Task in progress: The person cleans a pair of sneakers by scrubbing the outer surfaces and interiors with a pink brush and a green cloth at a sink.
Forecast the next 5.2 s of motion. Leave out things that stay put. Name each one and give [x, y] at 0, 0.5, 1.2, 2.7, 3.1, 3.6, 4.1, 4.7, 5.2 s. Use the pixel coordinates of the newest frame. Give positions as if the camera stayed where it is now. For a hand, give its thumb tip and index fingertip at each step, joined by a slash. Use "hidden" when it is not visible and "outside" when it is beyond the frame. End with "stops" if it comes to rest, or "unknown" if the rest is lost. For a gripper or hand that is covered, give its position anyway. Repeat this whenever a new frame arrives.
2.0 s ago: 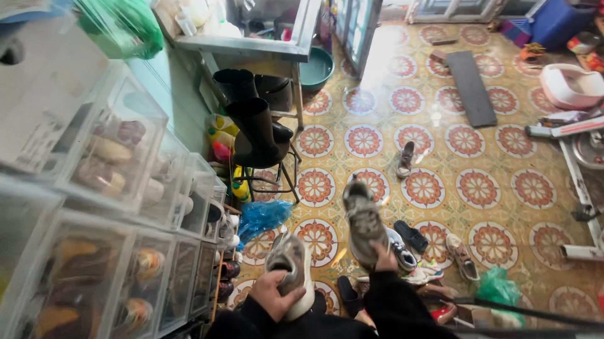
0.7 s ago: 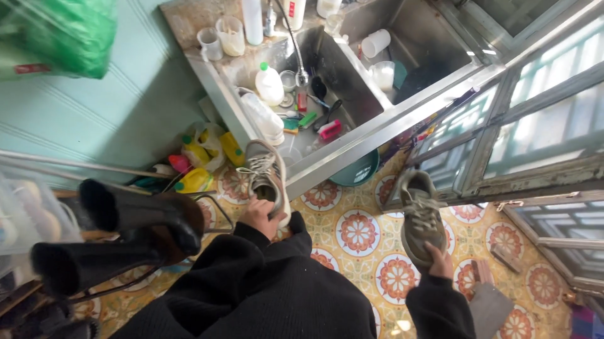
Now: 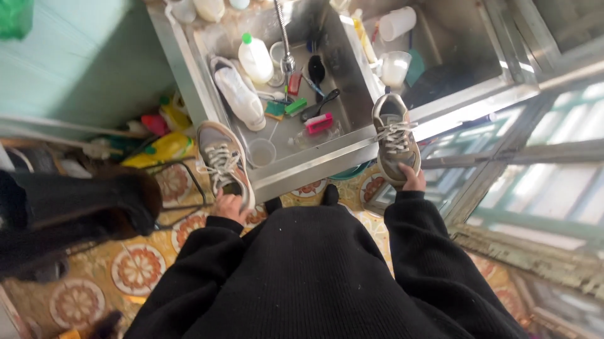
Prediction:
grey and tan sneaker: [224, 165] [221, 160] [228, 176] [226, 183] [222, 210] [252, 205] [233, 212] [248, 223] [259, 221]
grey and tan sneaker: [395, 138] [395, 119] [391, 98] stops
green scrub brush: [296, 106] [296, 106] [296, 106] [296, 98] [290, 88] [301, 79] [324, 88] [197, 164] [230, 133]
left hand: [254, 208]/[241, 198] [258, 208]/[233, 198] [232, 206]/[215, 213] [238, 213]/[224, 230] [192, 243]/[165, 247] [202, 167]/[169, 152] [197, 157]/[171, 140] [220, 138]/[220, 149] [230, 145]/[222, 117]
right hand: [403, 161]/[412, 162] [411, 137]/[415, 143] [331, 83]/[332, 78] [298, 85]/[293, 83] [293, 73]/[284, 77] [298, 68]/[294, 76] [315, 97]/[321, 79] [174, 146]/[206, 141] [210, 100]/[231, 114]

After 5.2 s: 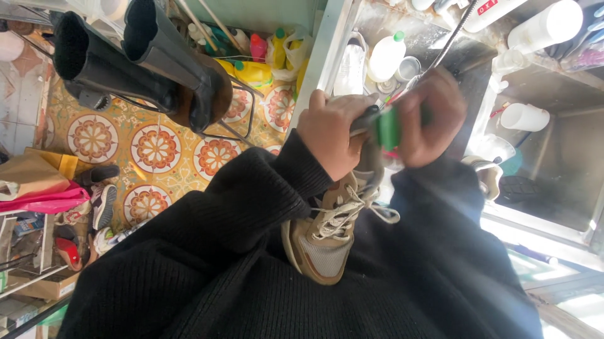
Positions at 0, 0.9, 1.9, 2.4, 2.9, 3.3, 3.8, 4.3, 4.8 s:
grey and tan sneaker: [335, 209] [347, 225] [353, 217] [349, 228] [350, 201] [340, 187] [351, 181] [344, 183] [350, 181]
green scrub brush: [394, 127] [376, 179] [405, 142] [378, 188] [440, 104] [382, 147] [381, 145] [403, 124] [424, 116]
left hand: [363, 131]/[375, 102] [392, 147]/[396, 117] [375, 146]/[383, 118] [384, 155]/[390, 122] [356, 131]/[361, 105] [331, 116]/[326, 94] [383, 188]/[359, 154] [360, 174]/[352, 167] [358, 170]/[361, 165]
right hand: [410, 90]/[405, 111] [400, 155]/[382, 166] [426, 110]/[414, 126] [400, 157]/[377, 167] [461, 79]/[444, 103] [371, 170]/[388, 144] [376, 142]/[351, 146] [415, 110]/[399, 114] [452, 106]/[425, 100]

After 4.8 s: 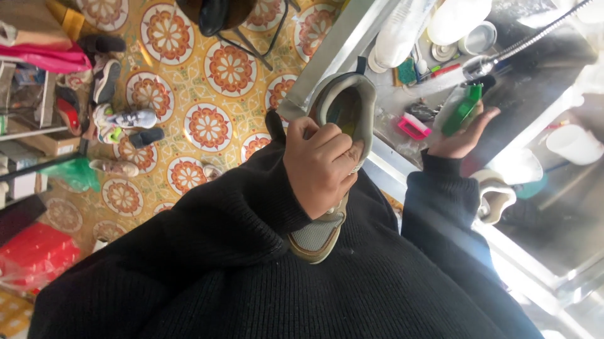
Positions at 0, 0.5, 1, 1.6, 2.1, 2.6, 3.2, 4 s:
grey and tan sneaker: [335, 165] [357, 175] [348, 183] [347, 186] [358, 189] [364, 186] [337, 177] [331, 168]
green scrub brush: [460, 110] [423, 166] [404, 201] [402, 179] [417, 193] [426, 195] [371, 109] [371, 109]
pink scrub brush: [413, 126] [413, 126] [413, 126] [413, 126] [413, 126] [413, 126] [413, 126] [431, 95]
left hand: [349, 154]/[354, 152] [385, 180]/[391, 175] [372, 194]/[378, 188] [371, 192]/[372, 193] [380, 196]/[376, 202] [381, 200]/[390, 194] [364, 163]/[351, 158] [346, 152]/[330, 144]
right hand: [498, 110]/[471, 89] [460, 144]/[433, 146] [424, 167]/[412, 170] [443, 158]/[421, 166] [435, 165]/[425, 165] [446, 160]/[432, 169] [392, 129]/[386, 134] [421, 99]/[423, 96]

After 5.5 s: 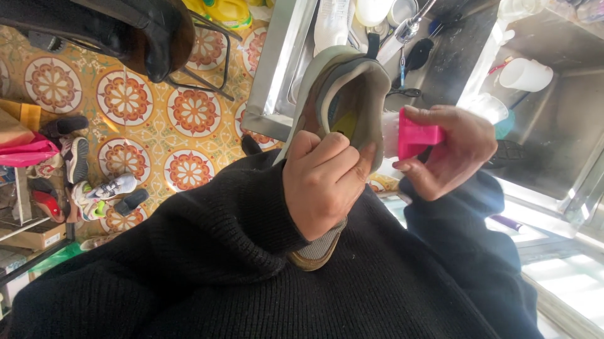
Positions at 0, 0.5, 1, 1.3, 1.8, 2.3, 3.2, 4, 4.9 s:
grey and tan sneaker: [335, 155] [334, 162] [336, 163] [343, 168] [344, 167] [310, 160] [286, 126] [287, 120] [310, 177]
pink scrub brush: [412, 135] [407, 149] [413, 151] [438, 137] [462, 119] [398, 129] [372, 150] [386, 156] [413, 142]
left hand: [364, 152]/[368, 154] [364, 162]/[362, 170] [366, 170]/[369, 173] [365, 179]/[364, 175] [367, 178]/[376, 156] [317, 141]/[313, 117] [259, 119]/[262, 113] [269, 93]/[260, 105] [300, 147]/[307, 141]
right hand: [395, 160]/[400, 129] [391, 180]/[381, 155] [399, 170]/[394, 164] [399, 169]/[398, 171] [426, 121]/[419, 130] [395, 125]/[412, 114] [371, 164]/[394, 147] [383, 163]/[395, 158] [455, 147]/[429, 119]

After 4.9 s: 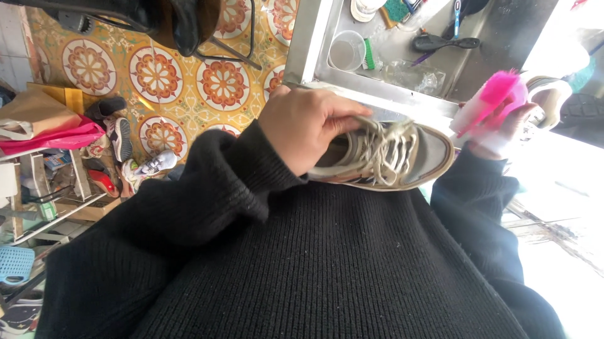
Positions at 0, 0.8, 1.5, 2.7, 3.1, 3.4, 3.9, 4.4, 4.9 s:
grey and tan sneaker: [376, 153] [370, 157] [380, 159] [368, 147] [367, 179] [364, 161] [367, 158] [333, 123] [364, 119]
pink scrub brush: [491, 105] [416, 103] [445, 72] [365, 202] [403, 133] [375, 192] [455, 50] [460, 101] [417, 121]
left hand: [364, 121]/[370, 112] [355, 119]/[365, 121] [362, 132]/[351, 142] [348, 160]/[360, 164] [354, 168]/[358, 165] [356, 170]/[369, 163] [336, 146]/[334, 140] [325, 151]/[307, 132] [363, 149]/[360, 152]
right hand: [536, 107]/[500, 75] [394, 110]/[389, 108] [422, 75]/[400, 94] [360, 199]/[362, 190] [387, 143]/[387, 140] [380, 180]/[372, 176] [434, 65]/[447, 54] [473, 88]/[473, 78] [397, 150]/[420, 104]

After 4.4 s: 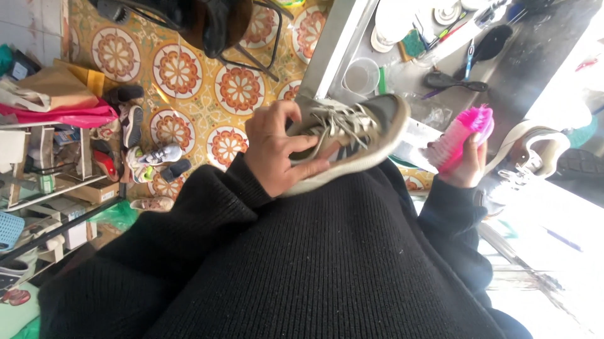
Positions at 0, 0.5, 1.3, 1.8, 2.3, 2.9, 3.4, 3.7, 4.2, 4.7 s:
grey and tan sneaker: [342, 139] [371, 139] [373, 128] [360, 127] [347, 135] [328, 97] [331, 97] [334, 98] [361, 100] [377, 86]
pink scrub brush: [462, 138] [419, 149] [390, 163] [386, 159] [425, 146] [440, 87] [450, 75] [471, 109] [471, 138] [420, 190]
left hand: [330, 163]/[315, 144] [366, 167]/[363, 169] [364, 175]/[361, 172] [356, 163]/[351, 173] [340, 148]/[339, 151] [335, 130]/[330, 132] [333, 120]/[351, 116] [344, 113]/[349, 112] [409, 136]/[398, 117] [414, 135]/[407, 145]
right hand: [476, 128]/[477, 118] [398, 174]/[425, 133] [386, 180]/[415, 152] [375, 172]/[393, 150] [412, 146]/[424, 133] [463, 78]/[439, 79] [470, 61]/[456, 65] [472, 101]/[473, 103] [486, 147]/[469, 120] [400, 205]/[425, 152]

